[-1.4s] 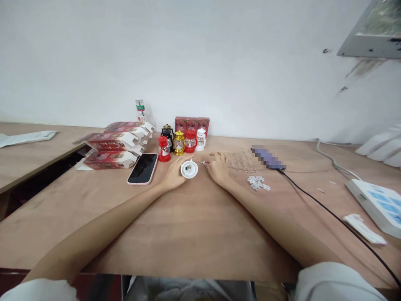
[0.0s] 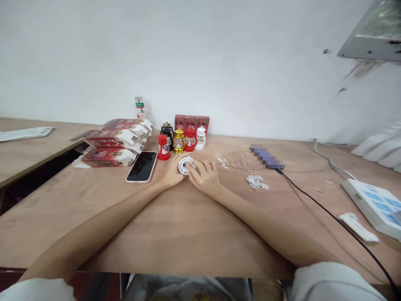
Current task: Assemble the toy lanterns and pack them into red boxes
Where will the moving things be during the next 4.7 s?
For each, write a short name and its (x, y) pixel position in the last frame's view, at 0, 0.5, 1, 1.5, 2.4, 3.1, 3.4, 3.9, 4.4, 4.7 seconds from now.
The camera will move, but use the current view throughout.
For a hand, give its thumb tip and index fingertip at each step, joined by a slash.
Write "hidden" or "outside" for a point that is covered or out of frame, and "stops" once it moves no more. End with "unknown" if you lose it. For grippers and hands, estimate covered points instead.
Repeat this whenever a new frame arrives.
white toy lantern: (185, 166) (185, 163) (186, 164) (186, 164) (187, 165) (192, 170) (193, 172) (193, 172) stops
left hand: (188, 169)/(192, 154) (190, 168)/(191, 153) (191, 168)/(191, 153) (190, 169)/(191, 154) (190, 169)/(192, 154) (191, 174)/(199, 159) (194, 175)/(201, 160) (193, 176)/(201, 160) (196, 180)/(203, 166) (194, 179)/(199, 167)
right hand: (189, 172)/(184, 165) (208, 170)/(209, 159) unknown

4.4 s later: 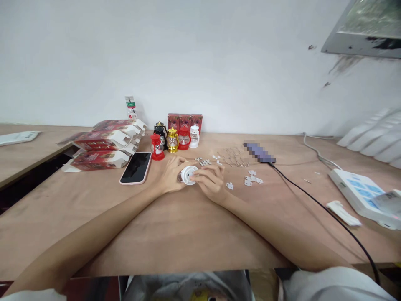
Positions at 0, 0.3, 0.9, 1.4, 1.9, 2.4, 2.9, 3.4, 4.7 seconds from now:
white toy lantern: (189, 175) (187, 174) (184, 166) (186, 166) (181, 161) (176, 158) (177, 157) (177, 158) (192, 174)
small white battery cover: (190, 176) (188, 174) (185, 166) (188, 166) (182, 161) (177, 157) (177, 156) hidden hidden
left hand: (191, 179)/(197, 164) (189, 178)/(193, 166) (187, 172)/(182, 157) (187, 172)/(184, 164) (187, 168)/(177, 160) (184, 164)/(170, 157) (183, 162)/(170, 157) (183, 163)/(168, 154) (192, 178)/(191, 169)
right hand: (195, 177)/(188, 180) (192, 185)/(186, 179) (215, 163)/(213, 158) (221, 162)/(221, 163) (220, 162)/(220, 164) (221, 162)/(220, 163) (225, 161)/(220, 161) (225, 162)/(219, 160) (202, 175)/(197, 177)

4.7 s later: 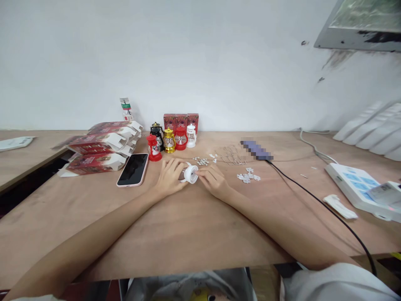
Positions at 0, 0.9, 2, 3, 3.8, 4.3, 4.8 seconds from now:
white toy lantern: (189, 174) (190, 175) (189, 173) (190, 174) (180, 161) (179, 162) (184, 167)
thin wire lantern handle: hidden hidden hidden (245, 162) (199, 177) (199, 170) (199, 168)
left hand: (190, 178)/(188, 169) (189, 178)/(188, 169) (188, 176)/(188, 168) (188, 177)/(188, 169) (183, 166)/(178, 157) (176, 159)/(170, 155) (182, 162)/(182, 159)
right hand: (199, 175)/(194, 176) (201, 173)/(194, 174) (227, 152)/(223, 156) (252, 158)/(251, 153) (202, 179)/(202, 182) (195, 185)/(195, 171) (198, 178)/(200, 161)

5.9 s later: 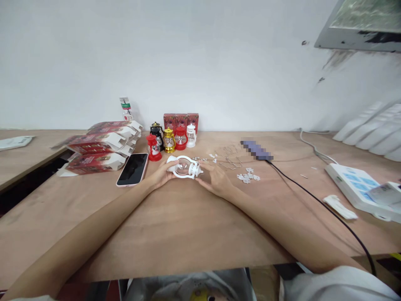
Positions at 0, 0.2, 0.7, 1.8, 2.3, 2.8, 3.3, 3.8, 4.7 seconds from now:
white toy lantern: (185, 167) (184, 167) (185, 165) (191, 163) (199, 171) (209, 167) (212, 165) stops
red cardboard lantern box: (98, 144) (98, 144) (98, 144) (98, 144) (98, 144) (100, 144) (102, 132) (171, 174) (172, 176)
left hand: (181, 162)/(184, 159) (181, 162)/(184, 160) (181, 167)/(180, 159) (195, 179)/(185, 168) (195, 191)/(193, 170) (109, 149)/(109, 130) (116, 145)/(108, 126) (176, 184)/(176, 170) (173, 186)/(181, 182)
right hand: (198, 178)/(197, 164) (197, 179)/(196, 163) (200, 174)/(198, 162) (199, 182)/(187, 179) (197, 176)/(205, 156) (204, 176)/(215, 158) (200, 185)/(195, 184) (196, 189)/(187, 184) (197, 184)/(188, 176)

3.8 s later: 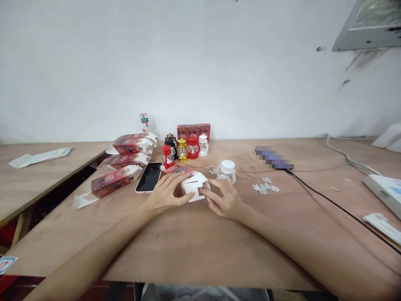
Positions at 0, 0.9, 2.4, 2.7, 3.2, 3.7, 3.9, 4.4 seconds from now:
white toy lantern: (227, 171) (227, 171) (227, 171) (227, 171) (227, 171) (227, 171) (227, 171) (235, 146)
red cardboard lantern box: (186, 181) (187, 183) (186, 192) (187, 191) (192, 193) (190, 186) (186, 184) (194, 185)
left hand: (191, 192)/(190, 177) (187, 193)/(195, 190) (199, 216)/(200, 201) (200, 214)/(199, 199) (200, 222)/(201, 211) (192, 197)/(175, 165) (190, 194)/(173, 172) (196, 199)/(179, 177)
right hand: (210, 197)/(201, 192) (211, 193)/(202, 184) (202, 207)/(207, 205) (202, 205)/(206, 202) (199, 214)/(194, 187) (196, 214)/(185, 208) (211, 189)/(208, 177) (231, 140)/(252, 117)

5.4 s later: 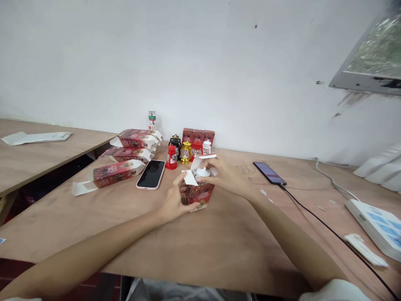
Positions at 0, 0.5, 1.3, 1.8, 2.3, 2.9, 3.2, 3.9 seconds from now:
red cardboard lantern box: (197, 189) (200, 190) (197, 186) (230, 145) (218, 142) stops
red toy lantern: (172, 157) (172, 157) (172, 157) (172, 157) (172, 157) (175, 155) (192, 154) (199, 182)
left hand: (198, 204)/(186, 172) (197, 206)/(197, 177) (197, 208)/(193, 180) (196, 210)/(194, 191) (196, 210)/(193, 190) (195, 210)/(194, 191) (194, 194)/(190, 174) (190, 186)/(190, 179)
right hand: (198, 178)/(202, 174) (205, 172)/(203, 146) (200, 191)/(189, 166) (231, 149)/(232, 136) (219, 140)/(217, 131) (173, 151)/(171, 155) (191, 166)/(193, 161) (253, 193)/(256, 186)

